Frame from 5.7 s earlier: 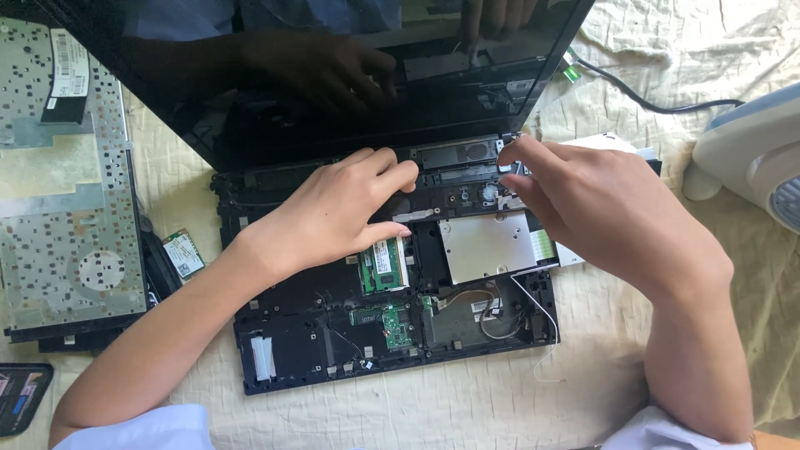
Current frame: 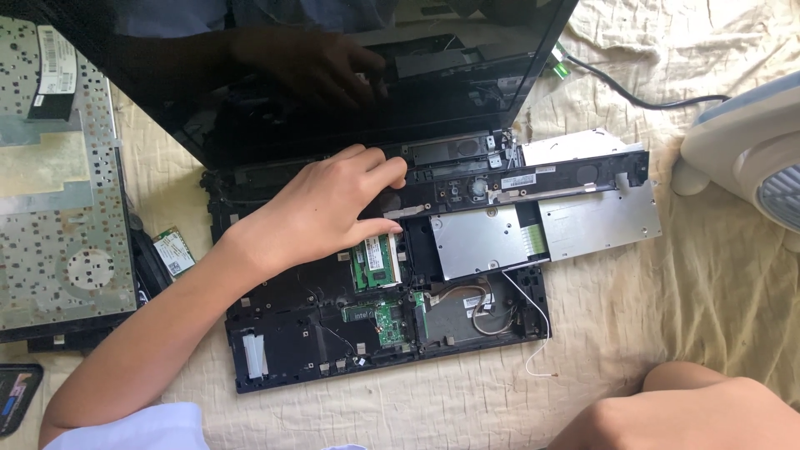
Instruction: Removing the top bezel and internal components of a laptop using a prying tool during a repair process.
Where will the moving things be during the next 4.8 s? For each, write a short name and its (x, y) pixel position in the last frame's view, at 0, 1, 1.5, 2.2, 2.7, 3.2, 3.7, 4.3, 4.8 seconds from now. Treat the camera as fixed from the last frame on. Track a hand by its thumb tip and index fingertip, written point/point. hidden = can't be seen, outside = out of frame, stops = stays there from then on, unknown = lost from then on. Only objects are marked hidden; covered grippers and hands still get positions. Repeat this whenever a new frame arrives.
long black plastic top bezel strip: (492, 186) (490, 186) (488, 187) (490, 186) (481, 192) (463, 194) (445, 197) stops

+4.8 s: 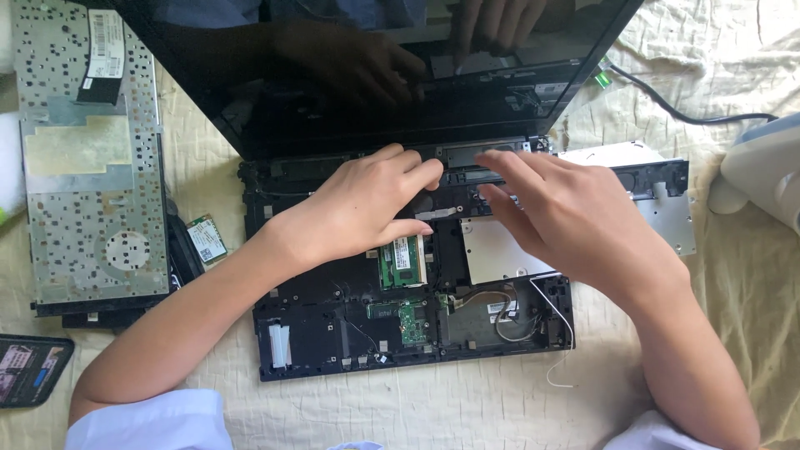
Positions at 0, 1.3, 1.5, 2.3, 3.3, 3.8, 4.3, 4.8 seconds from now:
long black plastic top bezel strip: (478, 198) (465, 198) (459, 200) (455, 200) (462, 203) (463, 192) (467, 196) (479, 193)
right hand: (494, 191)/(491, 161) (482, 191)/(467, 165) (477, 202)/(460, 176) (473, 206)/(463, 178) (476, 205)/(464, 184) (475, 195)/(472, 171) (482, 196)/(465, 167) (497, 199)/(471, 165)

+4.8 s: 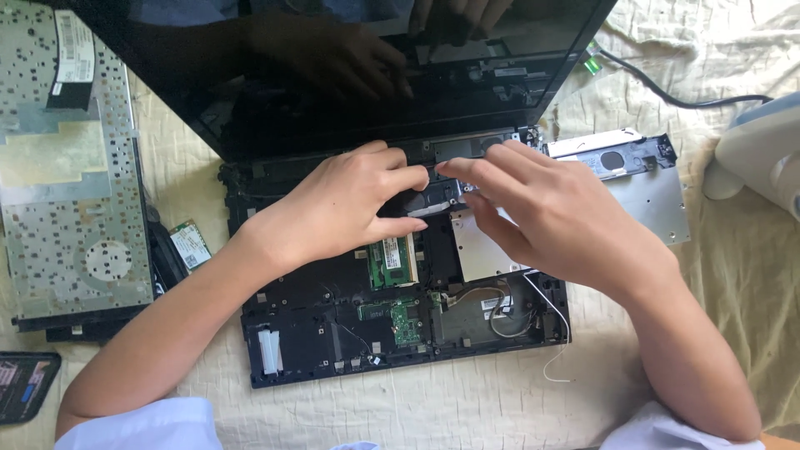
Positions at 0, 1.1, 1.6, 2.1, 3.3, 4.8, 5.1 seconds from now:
long black plastic top bezel strip: (465, 189) (517, 187) stops
right hand: (483, 195)/(454, 161) (580, 176)/(585, 182) (563, 201)/(572, 170) (573, 184)/(578, 174) (573, 181)/(581, 167) (583, 194)/(576, 173) (583, 196)/(572, 163)

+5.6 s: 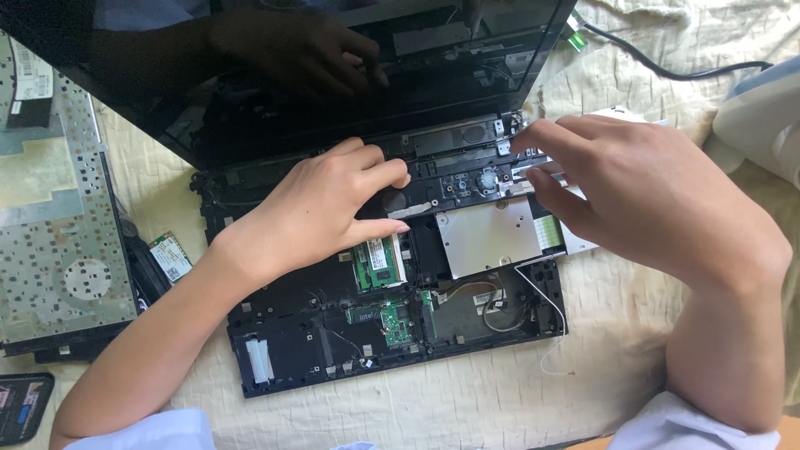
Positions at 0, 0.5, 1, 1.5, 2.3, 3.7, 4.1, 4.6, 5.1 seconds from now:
long black plastic top bezel strip: (500, 177) (497, 180) (498, 178) (501, 177) (496, 176) (486, 185) (485, 186) (476, 192) (475, 192)
right hand: (549, 177)/(530, 149) (522, 175)/(535, 163) (526, 179)/(542, 172) (536, 184)/(527, 158) (517, 184)/(511, 163) (510, 187)/(514, 183) (509, 193)/(514, 189) (490, 184)/(503, 176) (503, 200)/(492, 178)

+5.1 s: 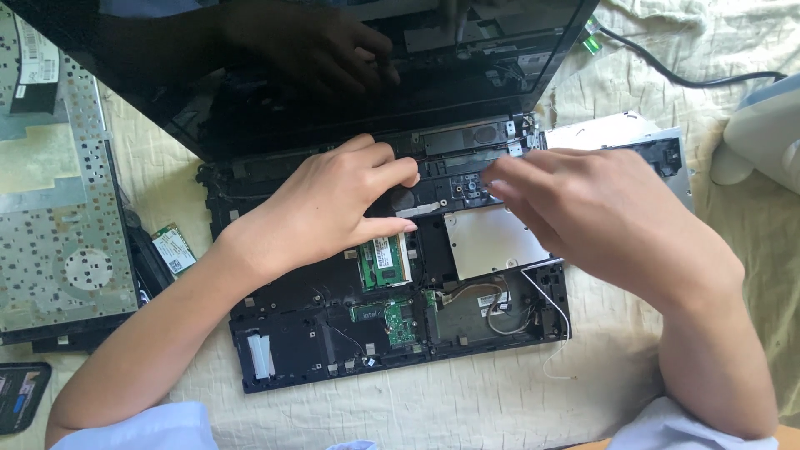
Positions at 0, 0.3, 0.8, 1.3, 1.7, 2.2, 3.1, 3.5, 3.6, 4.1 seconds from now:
right hand: (511, 197)/(501, 174) (505, 192)/(488, 163) (518, 195)/(480, 147) (502, 188)/(503, 169) (506, 189)/(487, 158) (512, 191)/(492, 160) (513, 195)/(482, 163) (503, 194)/(479, 167) (502, 194)/(479, 168) (500, 200)/(493, 179)

